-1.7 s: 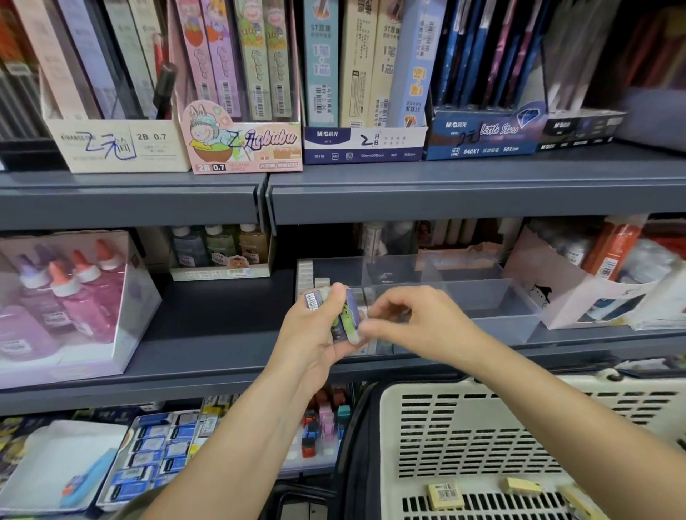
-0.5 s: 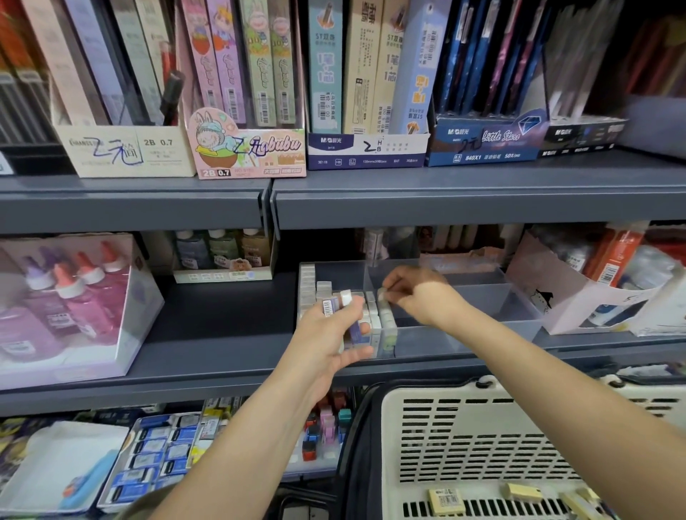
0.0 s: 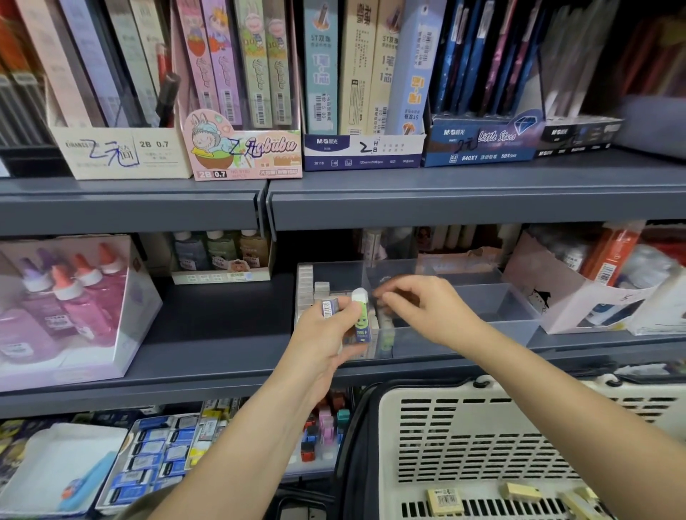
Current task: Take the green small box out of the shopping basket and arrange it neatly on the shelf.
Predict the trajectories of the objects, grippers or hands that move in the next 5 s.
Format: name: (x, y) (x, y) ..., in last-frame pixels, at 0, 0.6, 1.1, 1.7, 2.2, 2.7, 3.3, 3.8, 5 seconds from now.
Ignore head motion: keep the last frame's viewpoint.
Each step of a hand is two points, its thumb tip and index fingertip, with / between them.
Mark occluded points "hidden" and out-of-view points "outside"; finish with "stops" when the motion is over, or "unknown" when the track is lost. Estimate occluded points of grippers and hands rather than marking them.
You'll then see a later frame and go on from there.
green and navy small box 2: (361, 314) (408, 287) (400, 334) stops
green and navy small box 3: (328, 309) (328, 304) (358, 305) (373, 320) (405, 298) (397, 317) stops
left hand: (358, 303)/(362, 301) (356, 291)/(360, 305) (353, 308)/(358, 295) (391, 324)/(366, 287) (361, 331)/(347, 306) (363, 327)/(352, 305) (404, 398)/(405, 358) (352, 408)/(359, 368) (501, 504)/(475, 512)
right hand: (381, 294)/(371, 299) (408, 275)/(412, 273) (403, 315)/(396, 321) (376, 322)/(373, 314) (406, 296)/(405, 290) (398, 316)/(389, 317) (467, 363)/(446, 323) outside outside

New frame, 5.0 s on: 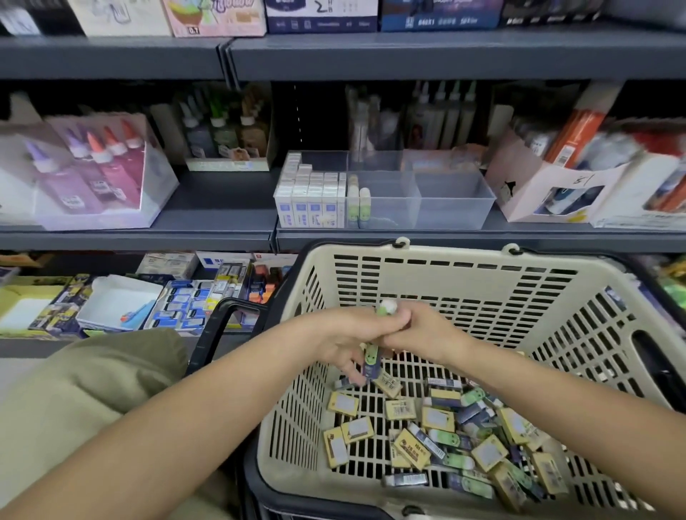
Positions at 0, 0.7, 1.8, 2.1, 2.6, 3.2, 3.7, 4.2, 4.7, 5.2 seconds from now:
green and navy small box 4: hidden hidden hidden hidden hidden (424, 401) (421, 331) (388, 192) (366, 193) (364, 190)
green and navy small box 5: hidden hidden hidden hidden (426, 365) (397, 362) (407, 307) (339, 237) (335, 228) (347, 220)
green and navy small box 6: hidden hidden (410, 320) (405, 328) (402, 337) (397, 336) (401, 283) (328, 212) (324, 205) (332, 198)
green and navy small box 7: hidden (354, 356) (399, 316) (395, 321) (393, 330) (387, 331) (392, 274) (317, 210) (315, 205) (322, 200)
green and navy small box 8: (372, 355) (345, 303) (395, 298) (392, 304) (393, 316) (387, 317) (388, 260) (306, 205) (306, 200) (312, 198)
left hand: (410, 313)/(401, 332) (356, 304)/(358, 308) (416, 317)/(414, 312) (416, 333)/(410, 323) (414, 343)/(406, 332) (404, 353)/(398, 337) (410, 293)/(402, 278) (347, 226)/(338, 219) (340, 216)/(331, 208) (347, 208)/(339, 199)
right hand: (371, 344)/(370, 330) (354, 353)/(364, 357) (449, 377)/(445, 375) (452, 376)/(452, 387) (441, 360)/(437, 361) (434, 390)/(437, 394) (429, 342)/(416, 328) (387, 189)/(387, 181) (371, 182)/(361, 186) (351, 176)/(349, 188)

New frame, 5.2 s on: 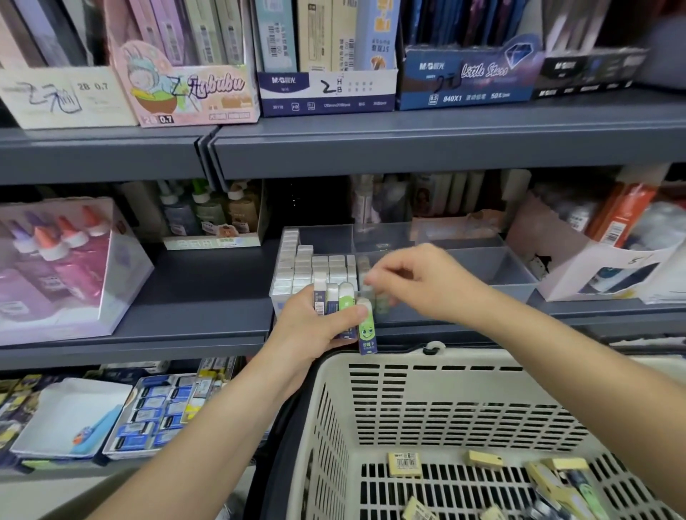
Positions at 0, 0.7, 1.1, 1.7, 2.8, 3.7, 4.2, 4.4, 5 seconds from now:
green and navy small box 5: (367, 326) (381, 263) (377, 269) (377, 269) hidden hidden hidden hidden hidden
green and navy small box 6: (346, 299) (347, 306) (354, 306) (389, 238) hidden (377, 262) stops
green and navy small box 7: (332, 299) (333, 298) (341, 300) (341, 290) (351, 300) (395, 297) stops
green and navy small box 8: (319, 297) (321, 297) (329, 298) (324, 293) (333, 292) (357, 292) (376, 291) (402, 261) (394, 280)
left hand: (364, 309)/(352, 296) (350, 303)/(350, 300) (353, 307)/(355, 298) (343, 296)/(342, 292) (353, 298)/(360, 289) (359, 301)/(360, 291) (362, 298)/(373, 291) (320, 273)/(325, 263) (373, 327)/(385, 320)
right hand: (368, 272)/(366, 285) (380, 255)/(378, 258) (366, 258)/(365, 267) (391, 230)/(385, 224) (354, 280)/(345, 280) (400, 269)/(387, 275) (379, 278)/(385, 273) (404, 246)/(412, 244) (413, 261)/(397, 258)

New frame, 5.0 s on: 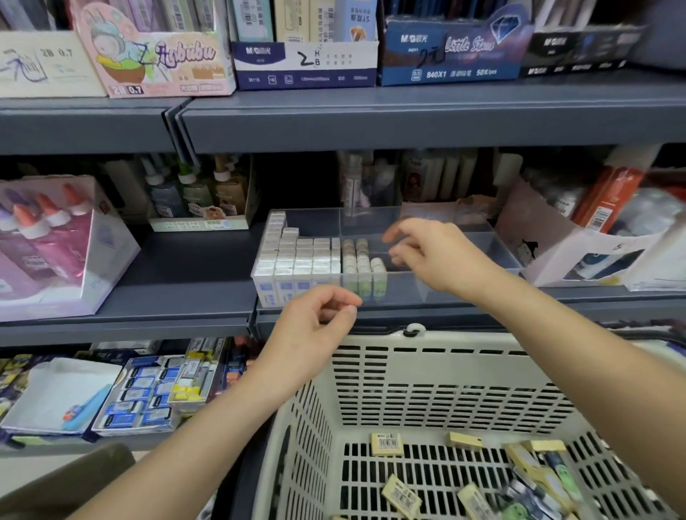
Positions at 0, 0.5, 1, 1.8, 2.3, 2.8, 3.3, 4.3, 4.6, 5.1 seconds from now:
green and navy small box 9: hidden hidden hidden hidden (501, 487) (494, 422) (429, 354) (377, 260) stops
green and navy small box 10: hidden hidden hidden hidden hidden hidden (414, 363) (349, 308) (351, 306) (390, 231)
green and navy small box 11: hidden hidden hidden hidden hidden (459, 391) (377, 332) (321, 286) stops
green and navy small box 13: hidden hidden hidden hidden hidden (462, 434) (377, 385) (314, 321) stops
left hand: (352, 309)/(364, 302) (523, 417)/(528, 429) (486, 449)/(488, 452) (490, 486)/(487, 491) (505, 470)/(482, 474) (491, 419)/(494, 412) (403, 366)/(410, 337) (346, 304)/(341, 287) (348, 301)/(343, 285) (345, 297)/(340, 284)
right hand: (397, 244)/(381, 241) (549, 433)/(532, 428) outside/(489, 493) outside/(492, 488) (480, 513)/(478, 472) (477, 450)/(466, 404) (433, 369)/(418, 349) (381, 245)/(371, 247) (359, 257)/(362, 268) (397, 227)/(399, 223)

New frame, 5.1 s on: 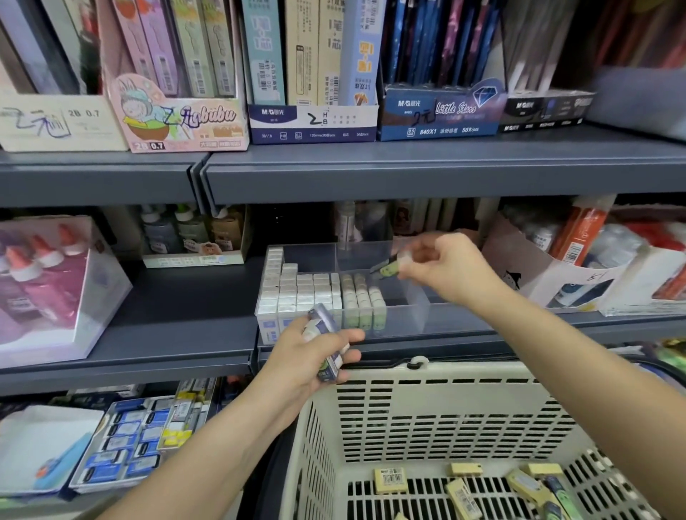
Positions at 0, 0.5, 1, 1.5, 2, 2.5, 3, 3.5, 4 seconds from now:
green and navy small box 10: (390, 268) (380, 266) (373, 285) (373, 285) (373, 285) hidden hidden hidden hidden
green and navy small box 11: (325, 318) (332, 299) (341, 301) (346, 303) (379, 256) (370, 271) (371, 273) stops
green and navy small box 12: hidden (314, 315) (315, 312) (319, 310) (322, 308) (329, 314) (333, 314) (385, 283) (390, 312)
green and navy small box 13: (323, 354) (311, 339) (313, 338) (314, 345) (316, 347) (305, 339) (302, 333) (318, 351) (333, 331)
left hand: (350, 333)/(343, 320) (340, 316)/(333, 304) (337, 311)/(338, 307) (341, 303)/(342, 311) (339, 315)/(339, 316) (338, 304)/(340, 298) (334, 304)/(334, 305) (333, 309)/(339, 323) (339, 309)/(337, 306)
right hand: (395, 264)/(398, 261) (381, 258)/(378, 259) (370, 266)/(358, 261) (355, 312)/(347, 296) (382, 249)/(376, 247) (372, 264)/(368, 261) (359, 279)/(362, 284) (386, 284)/(385, 279) (394, 293)/(390, 302)

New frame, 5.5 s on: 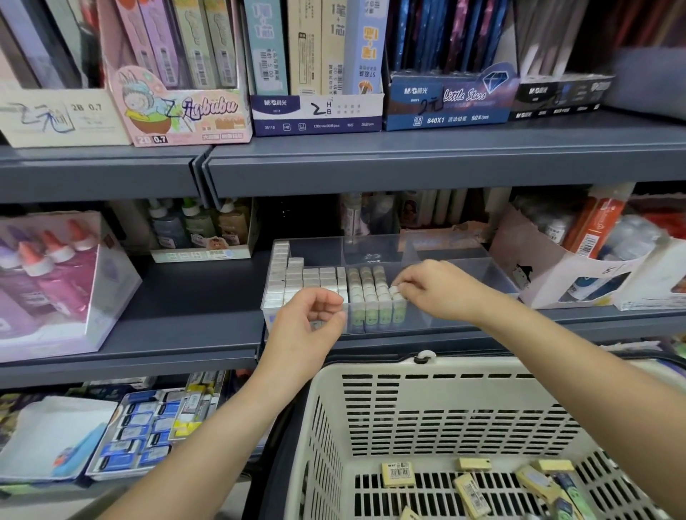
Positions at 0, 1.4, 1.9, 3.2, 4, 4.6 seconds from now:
bunch of green and navy small boxes: hidden outside (532, 494) (487, 479) (481, 495) (482, 504)
green and navy small box 14: hidden hidden hidden hidden outside (495, 516)
left hand: (343, 313)/(343, 301) outside/(539, 507) (533, 491)/(522, 488) (519, 485)/(502, 471) (513, 505)/(500, 489) (505, 515)/(493, 492)
right hand: (398, 283)/(388, 286) outside/(639, 514) outside/(613, 509) (515, 503)/(510, 500) outside/(534, 519) outside

